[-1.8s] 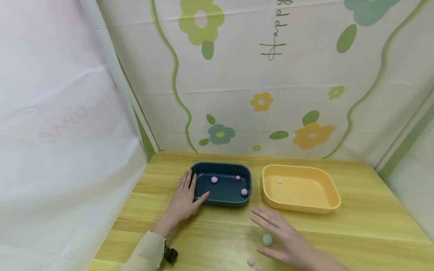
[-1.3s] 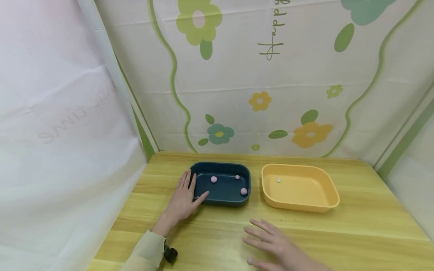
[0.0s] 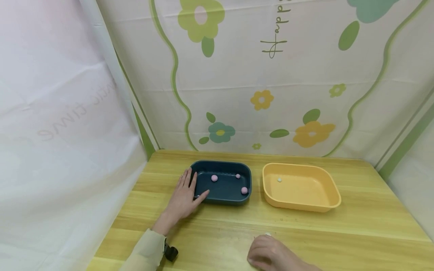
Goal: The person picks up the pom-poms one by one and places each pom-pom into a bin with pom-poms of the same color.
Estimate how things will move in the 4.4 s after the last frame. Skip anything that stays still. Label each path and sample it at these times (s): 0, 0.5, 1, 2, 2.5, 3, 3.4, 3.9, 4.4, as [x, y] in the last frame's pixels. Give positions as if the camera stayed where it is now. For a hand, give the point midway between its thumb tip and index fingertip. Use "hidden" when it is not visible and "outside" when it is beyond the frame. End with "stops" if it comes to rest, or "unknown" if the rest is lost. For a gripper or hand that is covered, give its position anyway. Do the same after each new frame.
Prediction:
small pink pom-pom: hidden [249, 240] [250, 231] [250, 226] [246, 220] [239, 202] [238, 194] [235, 186] [231, 179]
right hand: [249, 266] [248, 245] [249, 235] [250, 231] [245, 222] [238, 206] [240, 197] [236, 190] [232, 183]

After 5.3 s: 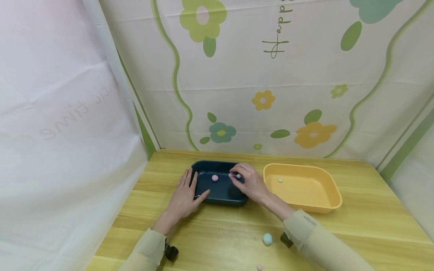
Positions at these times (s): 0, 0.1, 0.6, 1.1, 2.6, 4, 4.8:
small pink pom-pom: [260, 268] [260, 268] [260, 268] [260, 268] [260, 268] hidden [263, 235]
right hand: [230, 177] [230, 177] [241, 191] [248, 209] [268, 265] outside [261, 239]

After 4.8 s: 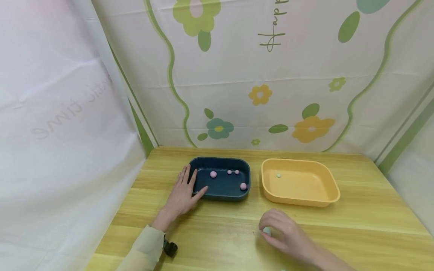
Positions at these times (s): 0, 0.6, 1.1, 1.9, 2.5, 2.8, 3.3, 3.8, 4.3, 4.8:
small pink pom-pom: [261, 231] [259, 212] [257, 200] [245, 191] [236, 182] [233, 181] [238, 187] [242, 193] stops
right hand: [259, 235] [258, 215] [257, 204] [246, 194] [236, 185] [233, 184] [237, 190] [263, 188] [301, 181] [320, 181]

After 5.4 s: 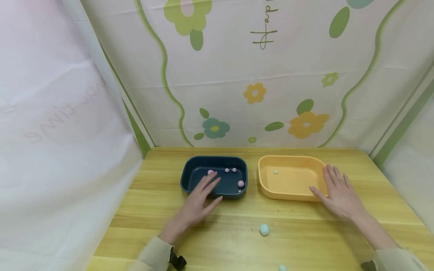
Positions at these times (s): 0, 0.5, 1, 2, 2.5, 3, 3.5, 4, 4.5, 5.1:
large light blue pom-pom: [264, 230] [264, 230] [264, 230] [264, 229] [265, 229] [263, 225] [263, 214] [264, 202] [268, 193] [281, 183]
left hand: [220, 190] [245, 211] [257, 224] [266, 233] [267, 233] [265, 229] [263, 216] [264, 204] [268, 194] [281, 185]

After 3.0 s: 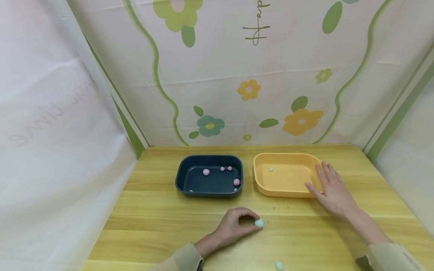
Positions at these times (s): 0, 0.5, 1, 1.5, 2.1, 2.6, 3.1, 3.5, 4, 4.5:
large light blue pom-pom: [259, 224] [258, 211] [259, 198] [262, 189] [275, 179] [279, 173] [311, 179] stops
left hand: [261, 226] [259, 214] [259, 201] [263, 192] [276, 182] [281, 175] [282, 180] [282, 202] [279, 233] [278, 255]

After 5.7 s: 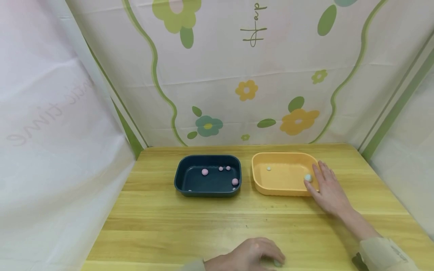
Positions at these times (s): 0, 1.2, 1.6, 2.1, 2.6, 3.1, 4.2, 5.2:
small light blue pom-pom: [277, 263] [275, 247] [276, 226] [279, 212] [285, 200] [285, 191] [283, 178] [274, 186]
left hand: outside [279, 253] [279, 230] [283, 215] [288, 203] [288, 194] [288, 180] [286, 184]

